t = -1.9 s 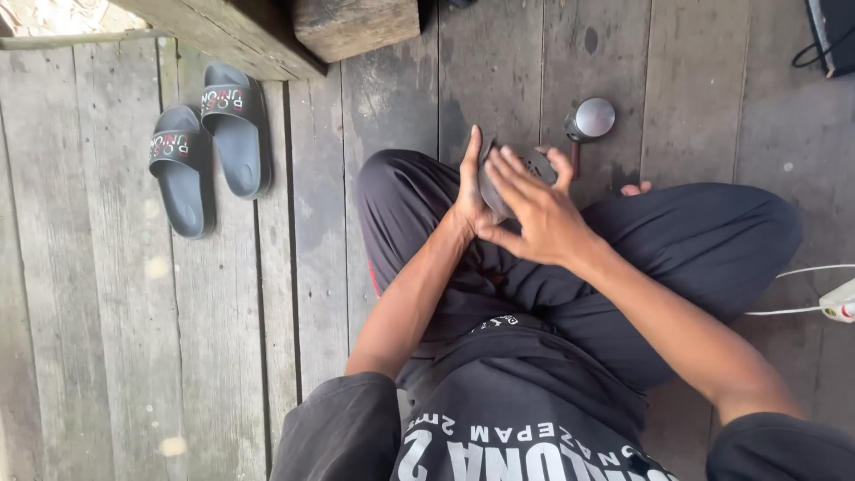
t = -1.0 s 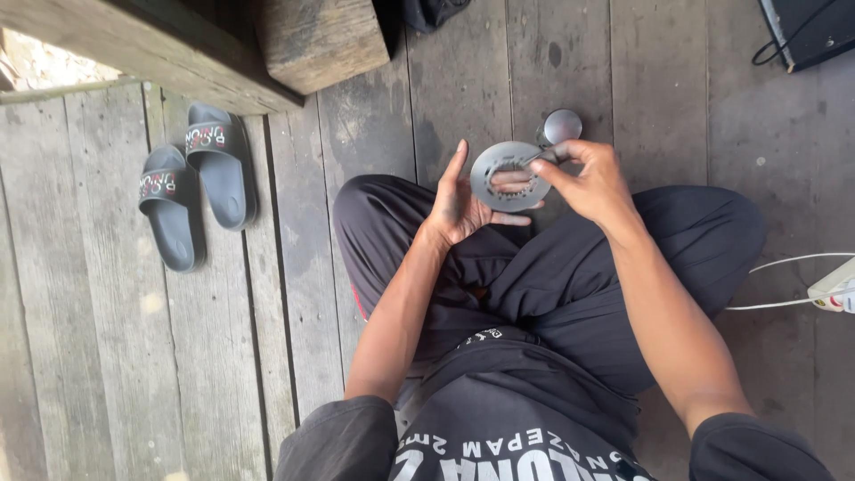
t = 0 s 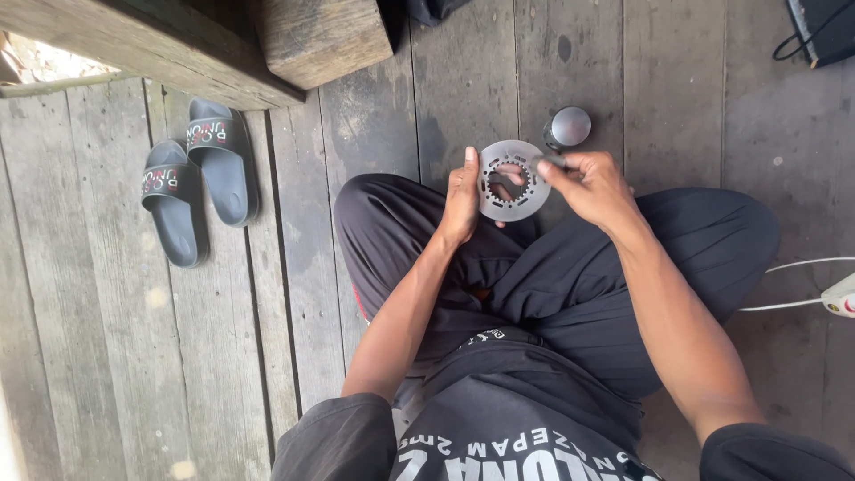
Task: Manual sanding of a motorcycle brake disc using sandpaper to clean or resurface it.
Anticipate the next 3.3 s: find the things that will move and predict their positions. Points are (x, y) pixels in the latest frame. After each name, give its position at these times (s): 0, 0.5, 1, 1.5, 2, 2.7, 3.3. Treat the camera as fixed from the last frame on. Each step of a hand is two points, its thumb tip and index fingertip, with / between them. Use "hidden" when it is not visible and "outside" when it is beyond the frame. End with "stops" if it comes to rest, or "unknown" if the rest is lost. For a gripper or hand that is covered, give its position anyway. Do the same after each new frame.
round metal disc with toothed center hole: (512, 180) (507, 183) (520, 171) (550, 131) (510, 184) (502, 187) (499, 190)
small folded piece of dark sandpaper: (550, 162) (545, 175) (566, 154) (596, 129) (548, 162) (540, 169) (530, 180)
left hand: (478, 137)/(513, 180) (475, 153)/(503, 185) (436, 147)/(506, 146) (500, 188)/(457, 162) (458, 145)/(509, 162) (432, 145)/(496, 168) (437, 144)/(485, 176)
right hand: (543, 168)/(551, 185) (540, 182)/(540, 188) (557, 162)/(549, 151) (590, 134)/(579, 131) (541, 169)/(539, 167) (537, 177)/(533, 176) (527, 191)/(529, 186)

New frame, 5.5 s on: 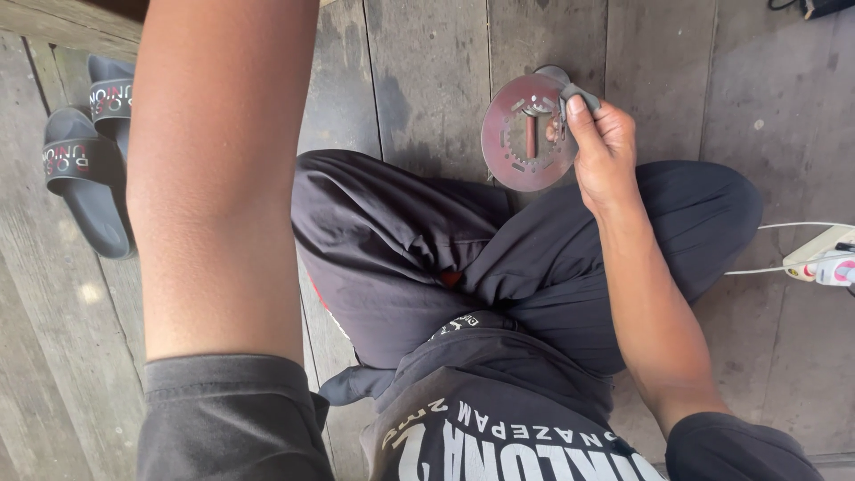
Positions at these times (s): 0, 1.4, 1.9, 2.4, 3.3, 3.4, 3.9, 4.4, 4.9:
round metal disc with toothed center hole: (530, 132) (519, 141) (519, 143) (513, 130) (498, 164) (496, 174) (461, 162) (448, 189) (447, 195)
small folded piece of dark sandpaper: (581, 98) (570, 108) (571, 110) (564, 112) (542, 138) (538, 135) (511, 158) (482, 182) (473, 198)
right hand: (571, 97)/(556, 127) (557, 101)/(557, 142) (556, 104)/(558, 144) (555, 122)/(545, 127) (525, 134)/(530, 173) (527, 136)/(532, 176) (501, 165)/(498, 170) (468, 188)/(479, 196) (459, 198)/(477, 203)

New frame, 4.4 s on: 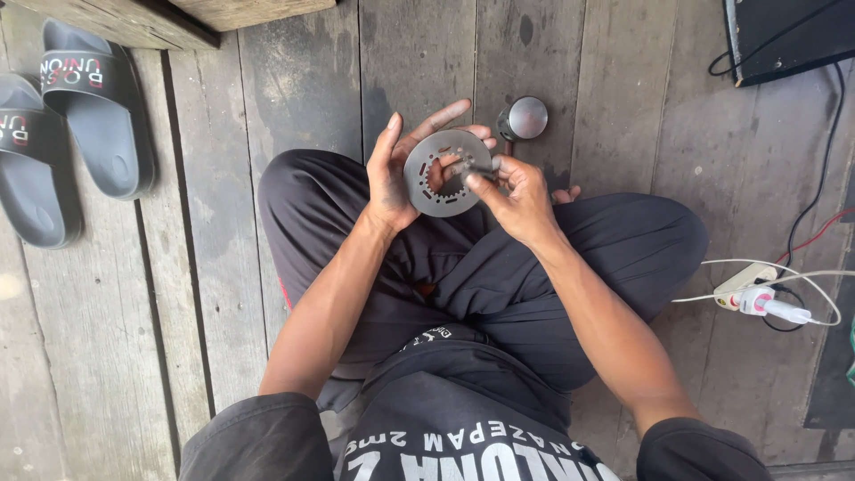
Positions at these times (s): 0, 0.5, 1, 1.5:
small folded piece of dark sandpaper: (477, 171) (467, 186) (471, 175) (490, 166)

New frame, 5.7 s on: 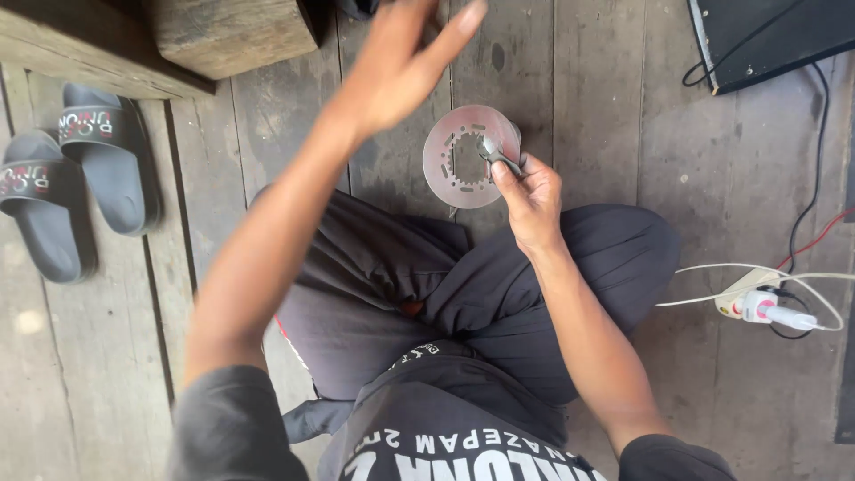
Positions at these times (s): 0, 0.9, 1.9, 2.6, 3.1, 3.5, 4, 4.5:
round metal disc with toothed center hole: (470, 156) (442, 194) (449, 209) (438, 190) (431, 185) (427, 182) stops
small folded piece of dark sandpaper: (501, 159) (477, 171) (471, 181) (467, 180) (468, 173) (441, 211) (435, 207) (458, 187)
left hand: (474, 16)/(458, 28) (395, 161)/(438, 197) (425, 166)/(449, 211) (394, 158)/(429, 194) (382, 156)/(424, 189) (373, 152)/(418, 185) (367, 153)/(415, 182) (365, 155)/(412, 183)
right hand: (496, 172)/(491, 165) (465, 175)/(475, 196) (455, 181)/(458, 189) (459, 187)/(470, 151) (457, 175)/(473, 140) (429, 217)/(455, 174) (425, 211)/(461, 154) (444, 188)/(468, 154)

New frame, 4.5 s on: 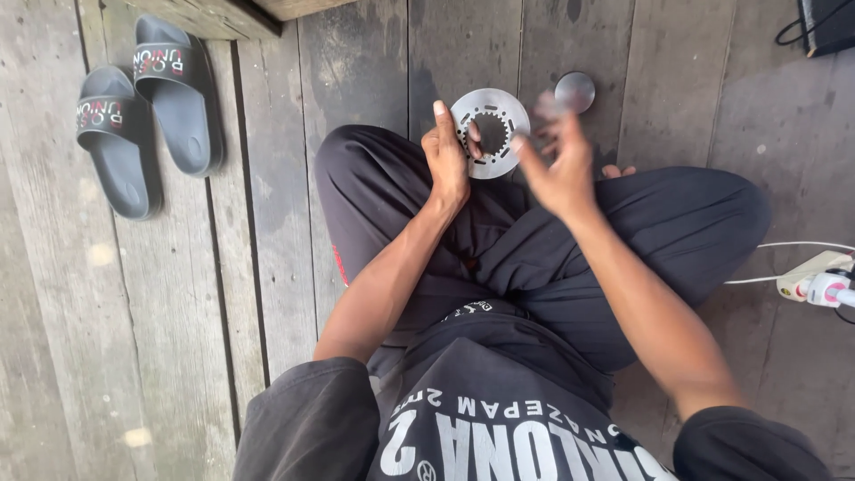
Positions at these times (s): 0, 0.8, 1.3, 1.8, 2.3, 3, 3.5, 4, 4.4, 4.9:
round metal disc with toothed center hole: (489, 134) (496, 134) (507, 125) (511, 136) (498, 130) (492, 128) (500, 121) stops
small folded piece of dark sandpaper: (528, 140) (536, 131) (542, 129) (553, 123) (512, 152) (534, 125) (530, 125) (532, 121) (531, 123) (532, 129)
left hand: (435, 105)/(479, 136) (446, 100)/(486, 135) (465, 100)/(499, 127) (470, 98)/(505, 140) (444, 97)/(480, 139) (438, 100)/(476, 137) (522, 125)/(504, 127) (530, 141)/(506, 130) (518, 133)/(502, 128) (502, 110)/(499, 122)
right hand: (513, 141)/(541, 106) (529, 133)/(525, 166) (531, 128)/(527, 140) (545, 130)/(538, 126) (506, 160)/(507, 136) (524, 130)/(554, 86) (520, 127)/(521, 126) (525, 124)/(534, 116) (521, 129)/(520, 131) (522, 139)/(525, 129)

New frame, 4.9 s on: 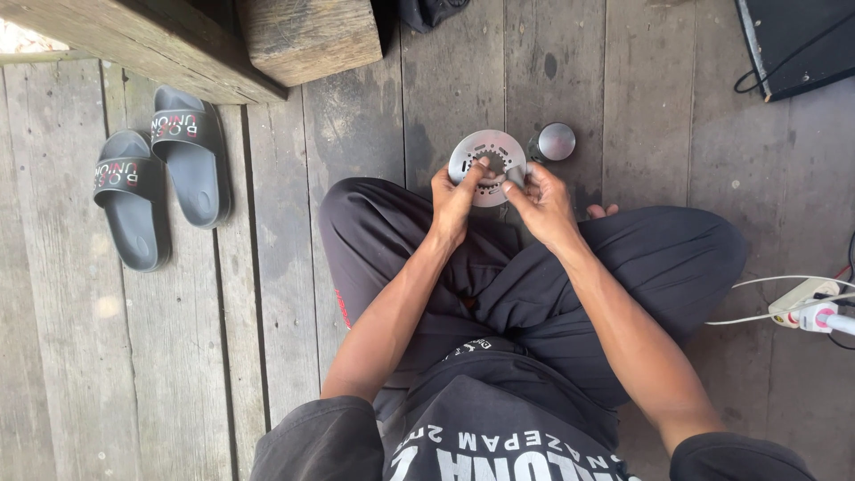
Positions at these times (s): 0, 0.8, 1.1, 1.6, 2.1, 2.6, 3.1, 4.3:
round metal disc with toothed center hole: (488, 168) (489, 166) (489, 168) (490, 169) (490, 172) (490, 181) (493, 185) (495, 175)
small folded piece of dark sandpaper: (514, 176) (506, 181) (505, 180) (520, 169) (497, 195) (509, 192) (522, 183) (516, 179)
left hand: (485, 160)/(484, 171) (466, 150)/(483, 161) (452, 149)/(482, 162) (450, 147)/(484, 160) (455, 149)/(479, 159) (465, 162)/(477, 165) (472, 171)/(482, 169) (497, 161)/(468, 160)
right hand: (506, 185)/(508, 176) (496, 189)/(513, 182) (494, 188)/(509, 183) (510, 174)/(515, 184) (493, 205)/(511, 184) (501, 197)/(512, 189) (515, 192)/(521, 192) (511, 185)/(515, 172)

